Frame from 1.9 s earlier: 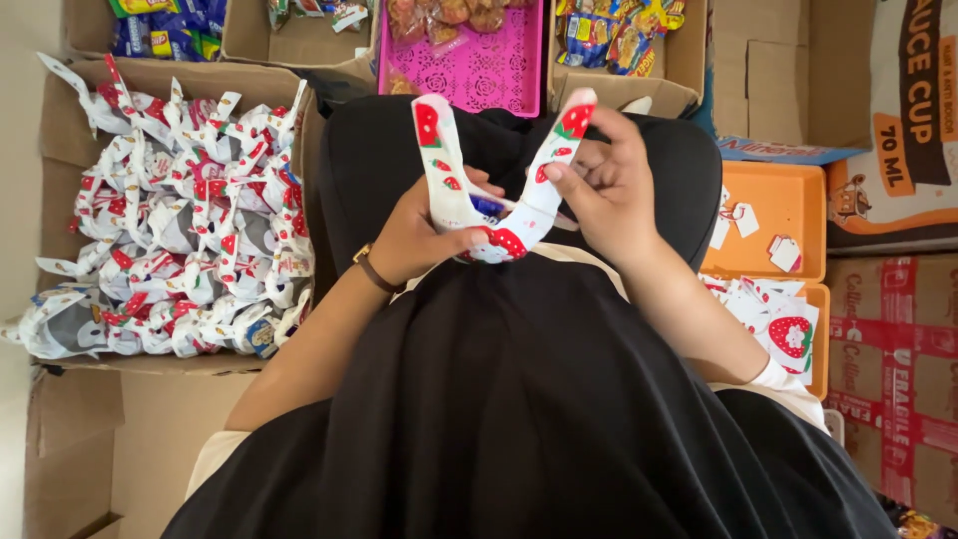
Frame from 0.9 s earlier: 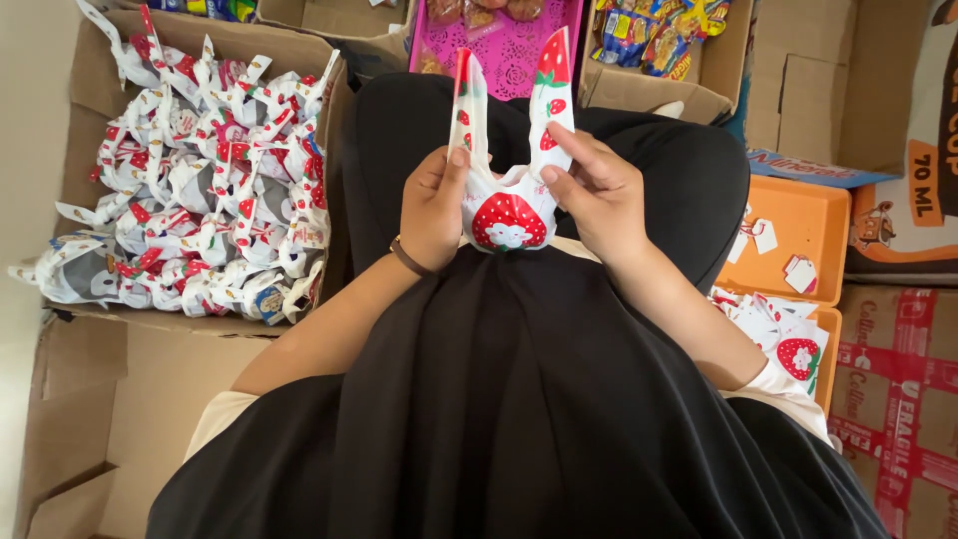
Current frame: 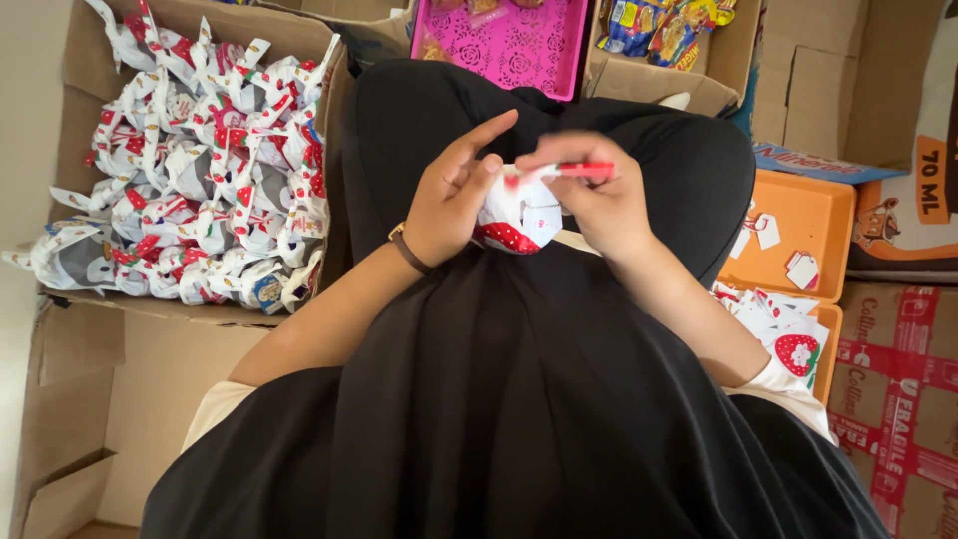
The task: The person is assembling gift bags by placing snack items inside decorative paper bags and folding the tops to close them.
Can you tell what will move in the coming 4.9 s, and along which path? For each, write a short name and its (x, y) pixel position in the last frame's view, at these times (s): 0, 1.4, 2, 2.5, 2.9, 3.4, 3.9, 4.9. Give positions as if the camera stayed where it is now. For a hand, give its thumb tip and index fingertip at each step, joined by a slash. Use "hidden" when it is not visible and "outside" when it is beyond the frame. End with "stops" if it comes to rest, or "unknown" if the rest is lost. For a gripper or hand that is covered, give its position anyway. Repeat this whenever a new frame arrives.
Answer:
white strawberry-print gift bag: (518, 210) (483, 214) (482, 229) (140, 262) (104, 305) (120, 260) stops
left hand: (494, 156)/(510, 108) (524, 207)/(505, 201) (501, 205)/(503, 193) (83, 242)/(79, 245) (139, 302)/(27, 339) (189, 268)/(95, 282) (290, 157)/(282, 143) (395, 129)/(400, 133)
right hand: (540, 174)/(540, 145) (520, 216)/(518, 210) (592, 158)/(604, 124) (721, 132)/(721, 118) (735, 115)/(728, 111) (764, 122)/(755, 115) (841, 247)/(844, 238) (805, 349)/(799, 349)

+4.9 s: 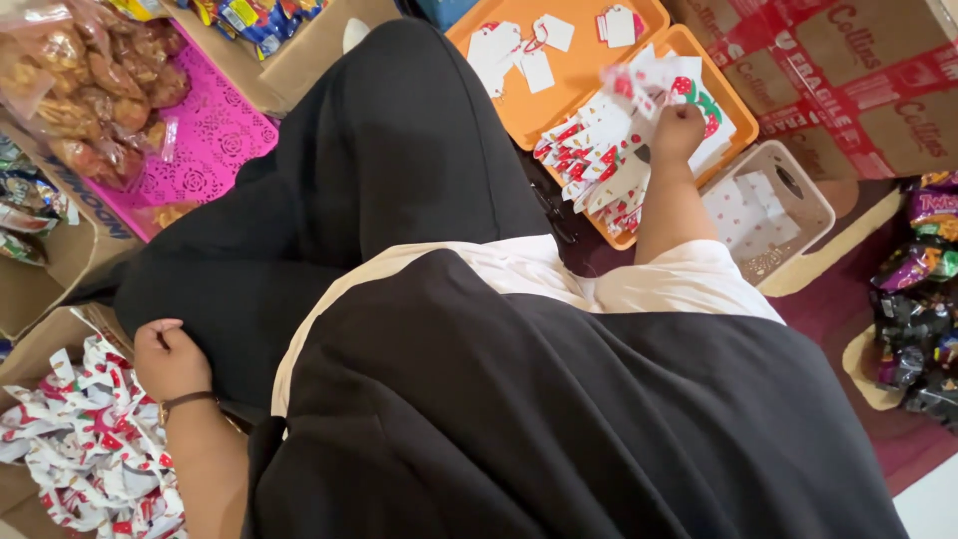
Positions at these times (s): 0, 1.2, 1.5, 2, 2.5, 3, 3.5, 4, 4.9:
white strawberry-print gift bag: (653, 87) (257, 309) (220, 327) (263, 354) (211, 378) (87, 284) (88, 257) (88, 251) (74, 306)
golden snack in clear wrapper: hidden hidden hidden hidden hidden hidden (126, 109) (130, 120) (60, 317)
left hand: (166, 331)/(177, 326) (266, 313)/(276, 308) (245, 343)/(111, 278) (238, 320)/(223, 277) (195, 351)/(169, 301) (38, 303)/(10, 276) (77, 260)/(28, 245) (92, 255)/(32, 241) (61, 301)/(13, 282)
right hand: (673, 107)/(669, 111) (282, 278)/(284, 279) (261, 280)/(253, 276) (282, 365)/(274, 365) (259, 403)/(192, 389) (185, 173)/(173, 177) (129, 119)/(137, 134) (160, 138)/(148, 113) (118, 284)/(50, 274)

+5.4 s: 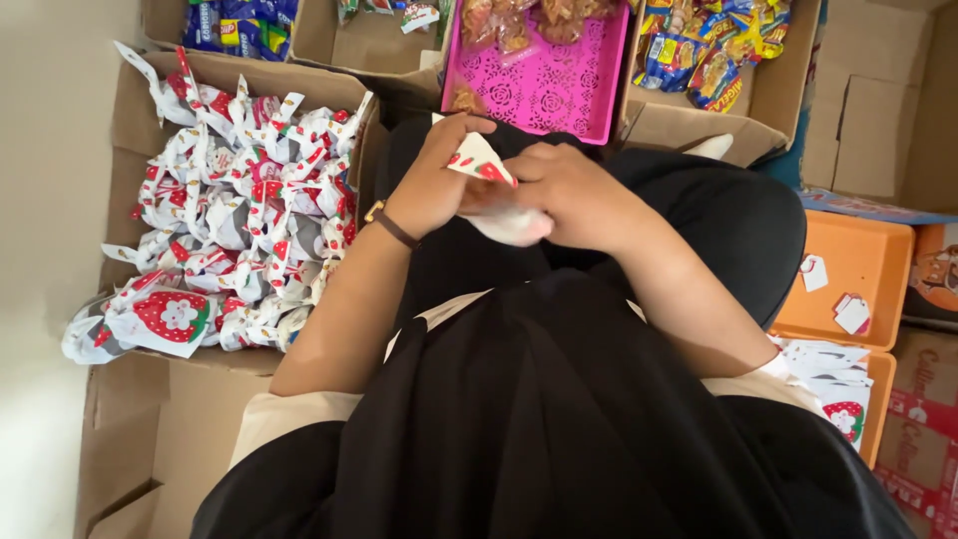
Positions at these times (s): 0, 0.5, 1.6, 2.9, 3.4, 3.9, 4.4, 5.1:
white strawberry-print gift bag: (491, 187) (504, 164) (517, 99) (470, 200) (469, 216) (476, 221) (481, 204) (468, 199)
small white and green snack packet: (421, 16) (421, 16) (423, 13) (465, 217) (456, 190) hidden hidden hidden
left hand: (474, 165)/(498, 128) (490, 119)/(509, 102) (429, 26)/(423, 6) (457, 229)/(443, 216) (468, 201)/(425, 104) (473, 156)/(486, 138) (457, 198)/(470, 118) (427, 125)/(465, 128)
right hand: (512, 209)/(501, 208) (545, 193)/(510, 177) (529, 134)/(499, 100) (483, 220)/(457, 186) (496, 229)/(465, 209) (490, 209)/(473, 202) (505, 224)/(481, 213) (488, 209)/(465, 205)

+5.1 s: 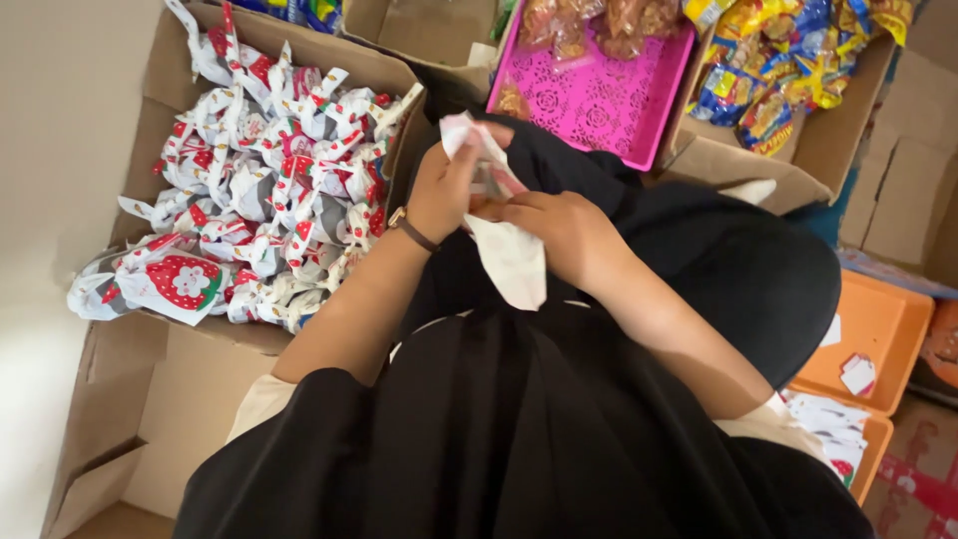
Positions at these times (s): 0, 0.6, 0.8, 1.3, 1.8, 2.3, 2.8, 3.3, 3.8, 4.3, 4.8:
white strawberry-print gift bag: (498, 217) (541, 99) (524, 90) (512, 94) (522, 96) (521, 159) (516, 228) (515, 220) (511, 219) (512, 230) (538, 223)
golden snack in clear wrapper: hidden hidden (512, 86) (498, 86) (510, 93) (509, 149) hidden hidden hidden hidden hidden
dark blue snack packet: hidden hidden hidden hidden outside (455, 144) (495, 206) (497, 200) (497, 199) (497, 199) hidden
left hand: (469, 137)/(505, 145) (337, 17)/(334, 16) (328, 37)/(321, 10) (327, 17)/(317, 20) outside (421, 160)/(428, 144) (479, 215)/(494, 217) (482, 223)/(492, 143) (494, 238)/(503, 184) (480, 178)/(494, 189) (528, 181)/(503, 154)
right hand: (517, 230)/(495, 224) (555, 139)/(545, 100) (543, 120)/(528, 88) (523, 113)/(512, 92) (541, 132)/(527, 98) (535, 190)/(513, 156) (541, 252)/(508, 229) (540, 253)/(511, 231) (522, 229)/(508, 215) (698, 152)/(640, 115) (550, 196)/(561, 181)

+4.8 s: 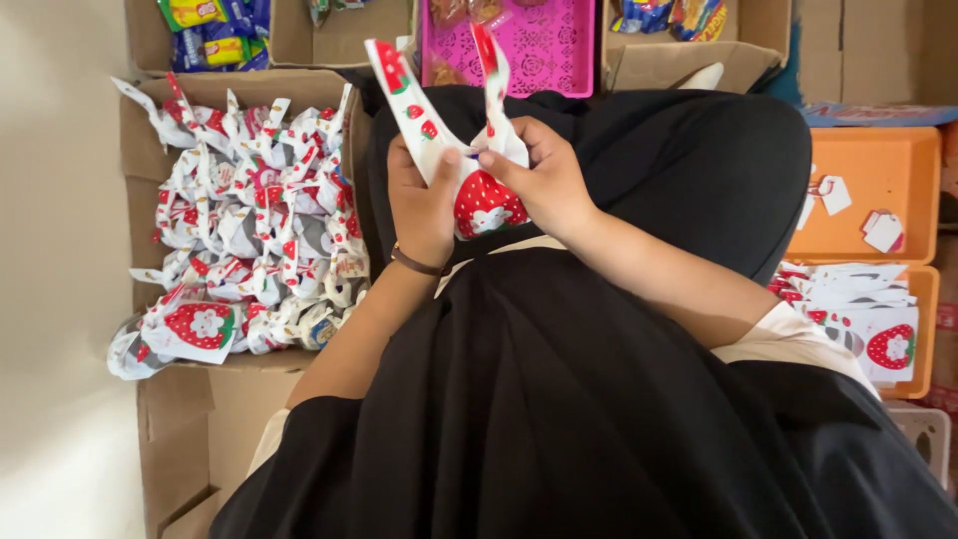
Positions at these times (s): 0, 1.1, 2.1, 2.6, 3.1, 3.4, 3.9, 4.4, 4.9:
white strawberry-print gift bag: (479, 187) (586, 194) (597, 179) (570, 181) (548, 210) (543, 212) (534, 212) (518, 213) (517, 223)
white gift tag with red string: hidden hidden (872, 146) (746, 75) (629, 168) (611, 95) hidden hidden hidden
left hand: (454, 151)/(428, 133) (580, 196)/(578, 154) (589, 188)/(591, 151) (535, 209)/(565, 172) (517, 211)/(540, 193) (516, 219)/(536, 200) (512, 225)/(525, 201) (525, 223)/(522, 180) (483, 165)/(508, 194)

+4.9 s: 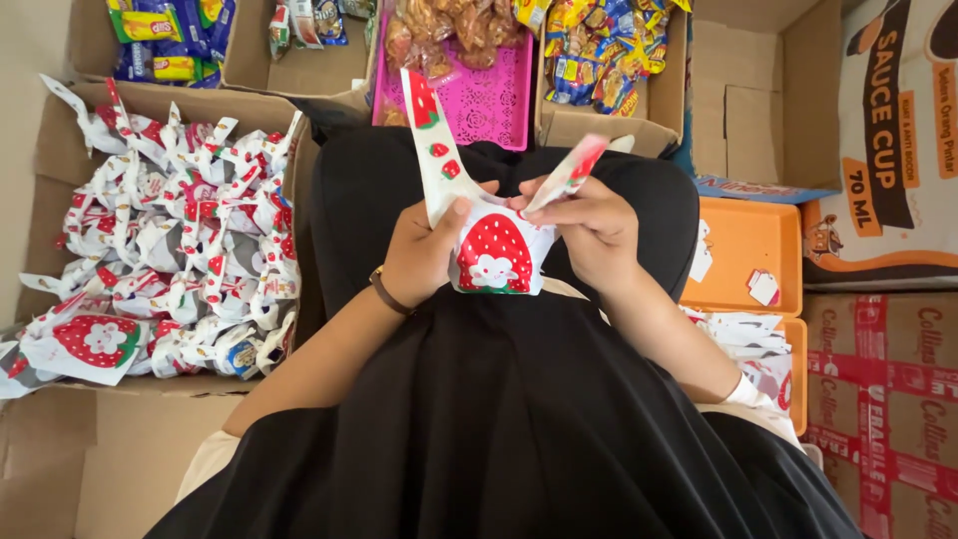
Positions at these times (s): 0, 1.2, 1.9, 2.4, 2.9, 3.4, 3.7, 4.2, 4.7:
white strawberry-print gift bag: (495, 243) (502, 239) (491, 248) (494, 256) (470, 237) (491, 250) (495, 253) (472, 245) (447, 198)
white gift tag with red string: hidden hidden hidden hidden hidden hidden hidden (526, 235) (482, 230)
left hand: (471, 188)/(488, 217) (479, 214)/(476, 147) (474, 195)/(497, 159) (481, 202)/(499, 196) (445, 175)/(440, 159) (514, 275)/(499, 169) (502, 250)/(501, 212) (464, 212)/(474, 197) (418, 184)/(416, 150)
right hand: (546, 202)/(533, 207) (515, 212)/(526, 175) (504, 224)/(497, 230) (519, 212)/(502, 228) (504, 230)/(475, 241) (505, 239)/(489, 235) (520, 224)/(512, 213) (509, 254)/(492, 203) (498, 245)/(501, 164)

